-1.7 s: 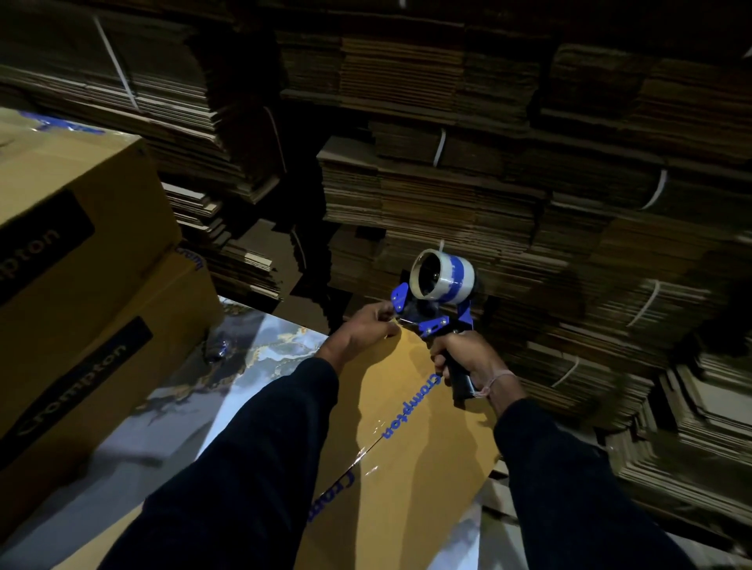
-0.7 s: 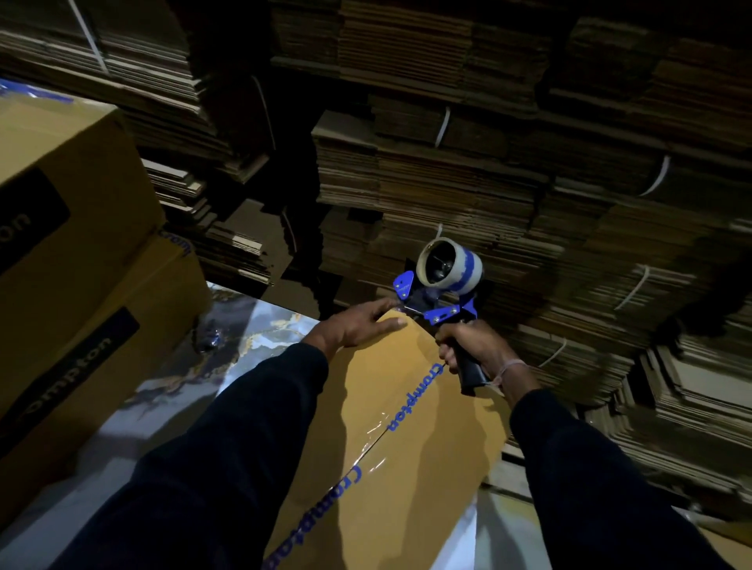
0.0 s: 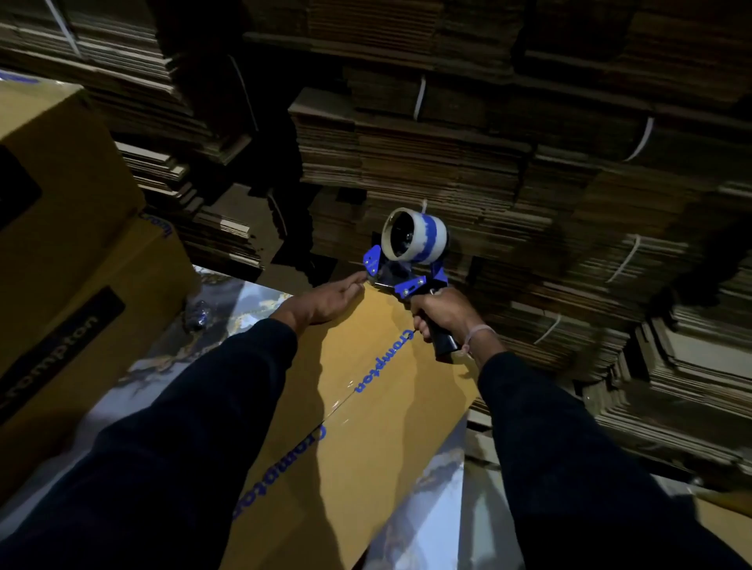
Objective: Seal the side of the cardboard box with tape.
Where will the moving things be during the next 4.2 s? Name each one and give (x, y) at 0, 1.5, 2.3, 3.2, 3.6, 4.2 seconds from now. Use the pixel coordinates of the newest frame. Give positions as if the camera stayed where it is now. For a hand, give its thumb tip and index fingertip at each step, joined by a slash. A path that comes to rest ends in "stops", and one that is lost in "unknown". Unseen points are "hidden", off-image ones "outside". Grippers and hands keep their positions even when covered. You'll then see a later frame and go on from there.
blue handheld tape dispenser: (408, 269) (369, 271) (410, 298) (380, 282) stops
brown Crompton cardboard box: (329, 429) (282, 417) (279, 417) (258, 403) stops
left hand: (359, 285)/(365, 274) (305, 270)/(315, 263) (305, 269)/(317, 264) (288, 259)/(294, 245) (306, 265)/(318, 274) (316, 274)/(322, 271)
right hand: (415, 311)/(412, 309) (386, 309)/(384, 313) (421, 339)/(420, 348) (394, 318)/(393, 323) stops

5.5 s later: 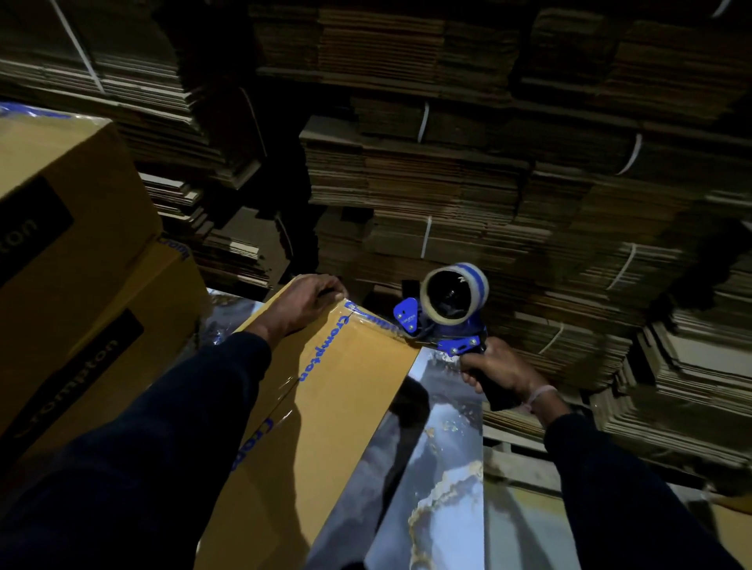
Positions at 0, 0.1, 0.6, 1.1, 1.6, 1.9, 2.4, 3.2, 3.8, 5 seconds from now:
blue handheld tape dispenser: (448, 326) (448, 328) (469, 352) (476, 375) (458, 382) (456, 384) (465, 389) (450, 393) (455, 378) (460, 389)
brown Crompton cardboard box: (280, 421) (278, 422) (276, 424) (273, 425) (262, 433) (239, 433) (242, 437) (239, 425) (243, 419) (246, 417)
left hand: (339, 295)/(343, 298) (338, 295)/(343, 299) (339, 295)/(343, 298) (338, 298)/(344, 301) (346, 305)/(357, 303) (413, 332)/(411, 332) (412, 334)/(412, 329) (410, 334)/(403, 336) stops
right hand: (459, 366)/(462, 373) (460, 369)/(462, 377) (469, 393)/(470, 397) (466, 418)/(464, 424) (430, 408)/(429, 418) (425, 407)/(430, 419) (440, 415)/(453, 429) (427, 419)/(433, 432) (440, 405)/(451, 380) (455, 422)/(457, 422)

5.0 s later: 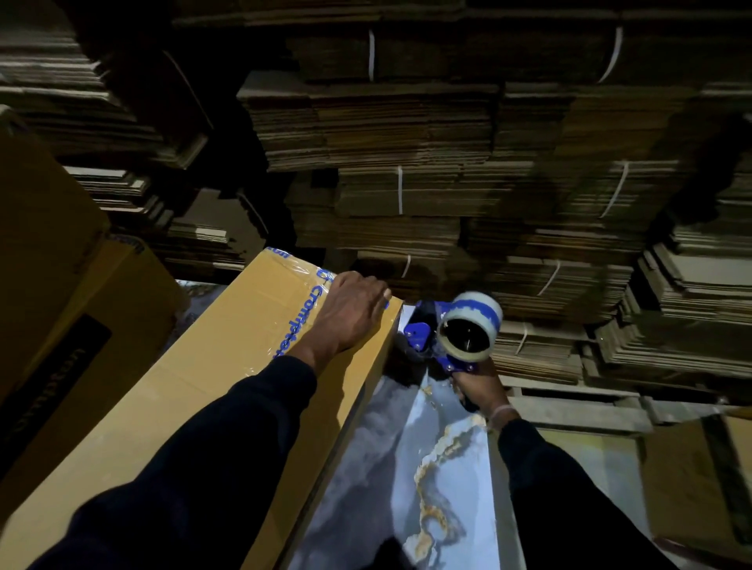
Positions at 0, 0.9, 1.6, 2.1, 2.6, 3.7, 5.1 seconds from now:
blue handheld tape dispenser: (454, 343) (435, 434) (435, 431) (428, 449) stops
brown Crompton cardboard box: (221, 405) (215, 426) (208, 433) (208, 433) (251, 412) (249, 411) (227, 470)
left hand: (387, 291)/(380, 301) (410, 315)/(384, 305) (412, 341)/(383, 268) (367, 311)/(370, 275) (282, 264)/(273, 246) (264, 263)/(261, 255) (167, 375)/(167, 341)
right hand: (452, 377)/(453, 377) (419, 491)/(429, 502) (412, 472)/(431, 493) (378, 339)/(400, 315) (368, 291)/(374, 299) (372, 292)/(376, 300) (312, 408)/(343, 369)

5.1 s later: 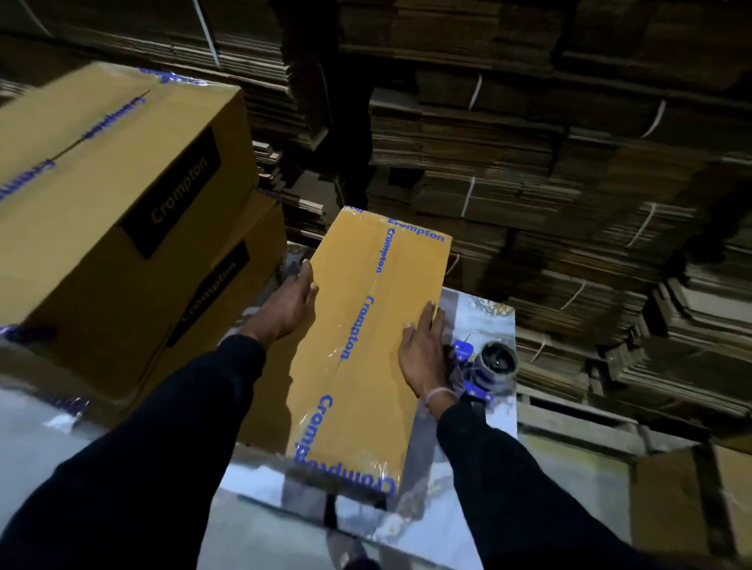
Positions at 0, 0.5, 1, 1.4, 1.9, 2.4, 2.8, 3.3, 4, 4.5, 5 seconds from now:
brown Crompton cardboard box: (356, 347) (344, 365) (338, 365) (337, 362) (330, 367) (335, 362) (344, 347) (315, 272) outside outside outside
left hand: (319, 280)/(307, 263) (273, 367)/(269, 330) (260, 366)/(262, 357) (270, 393)/(257, 346) (253, 381)/(245, 341) (229, 389)/(268, 408) (218, 359)/(263, 372) (27, 174)/(166, 174) outside outside outside
right hand: (410, 323)/(432, 303) (389, 401)/(414, 371) (387, 403)/(410, 379) (386, 404)/(408, 384) (378, 427)/(420, 408) (379, 456)/(377, 438) (415, 442)/(403, 418) (498, 343)/(465, 295) outside outside outside

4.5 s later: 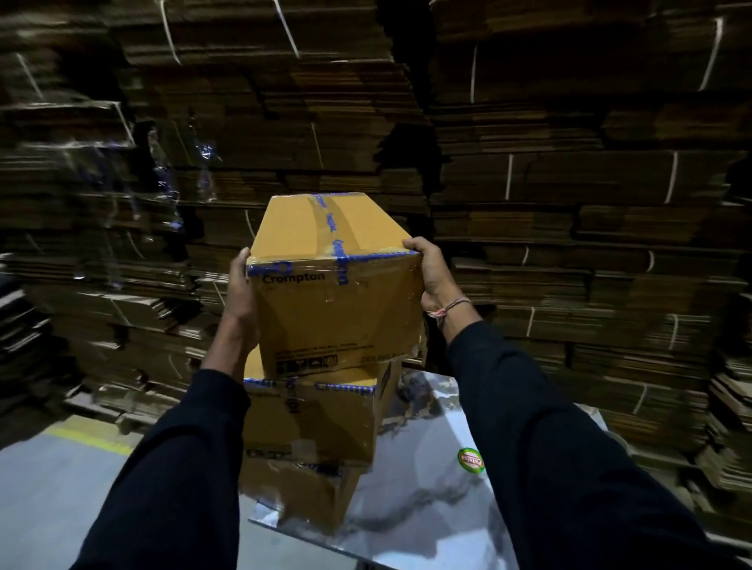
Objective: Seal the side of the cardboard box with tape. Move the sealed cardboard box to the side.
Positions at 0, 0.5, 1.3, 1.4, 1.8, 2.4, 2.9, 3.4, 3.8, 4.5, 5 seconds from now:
blue handheld tape dispenser: (617, 461) (617, 461) (617, 461) (617, 461) (617, 461) (617, 461) (622, 448) (607, 457) (603, 451) (594, 423) (598, 407)
left hand: (244, 249)/(288, 257) (240, 242)/(282, 256) (265, 255)/(242, 230) (291, 253)/(263, 222) (443, 281)/(421, 240) (529, 357)/(511, 326) (537, 454)/(521, 428) (545, 458)/(527, 436) (560, 450)/(544, 436) (556, 416)/(557, 411) (558, 406)/(560, 405)
right hand: (405, 243)/(388, 258) (433, 229)/(397, 252) (450, 247)/(410, 262) (455, 247)/(424, 263) (529, 275)/(503, 282) (612, 333)/(590, 339) (606, 461)/(602, 459) (600, 492)/(611, 502) (592, 490)/(600, 496) (582, 451)/(587, 462) (588, 439)/(594, 443)

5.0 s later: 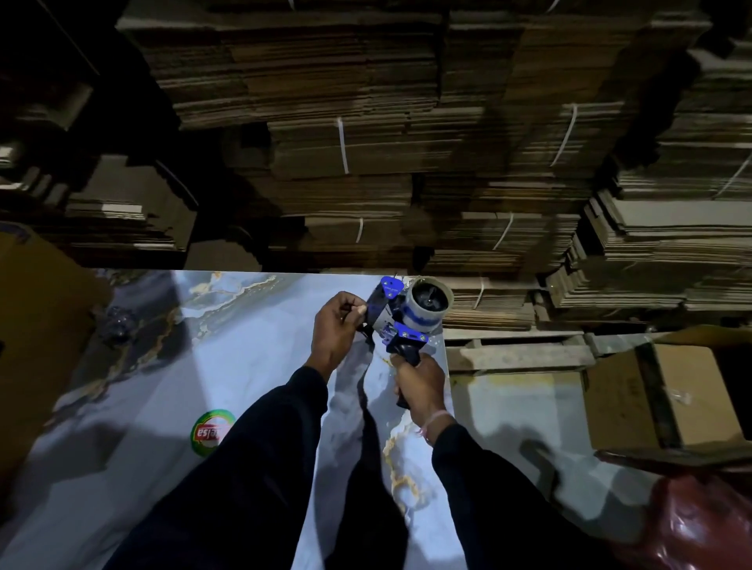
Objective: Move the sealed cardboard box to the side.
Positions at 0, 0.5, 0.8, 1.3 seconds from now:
left hand: (361, 311)/(362, 312) (359, 320)/(361, 317) (357, 312)/(354, 298) (345, 322)/(350, 306)
right hand: (396, 359)/(400, 369) (387, 361)/(395, 368) (389, 361)/(395, 362) (381, 366)/(392, 365)

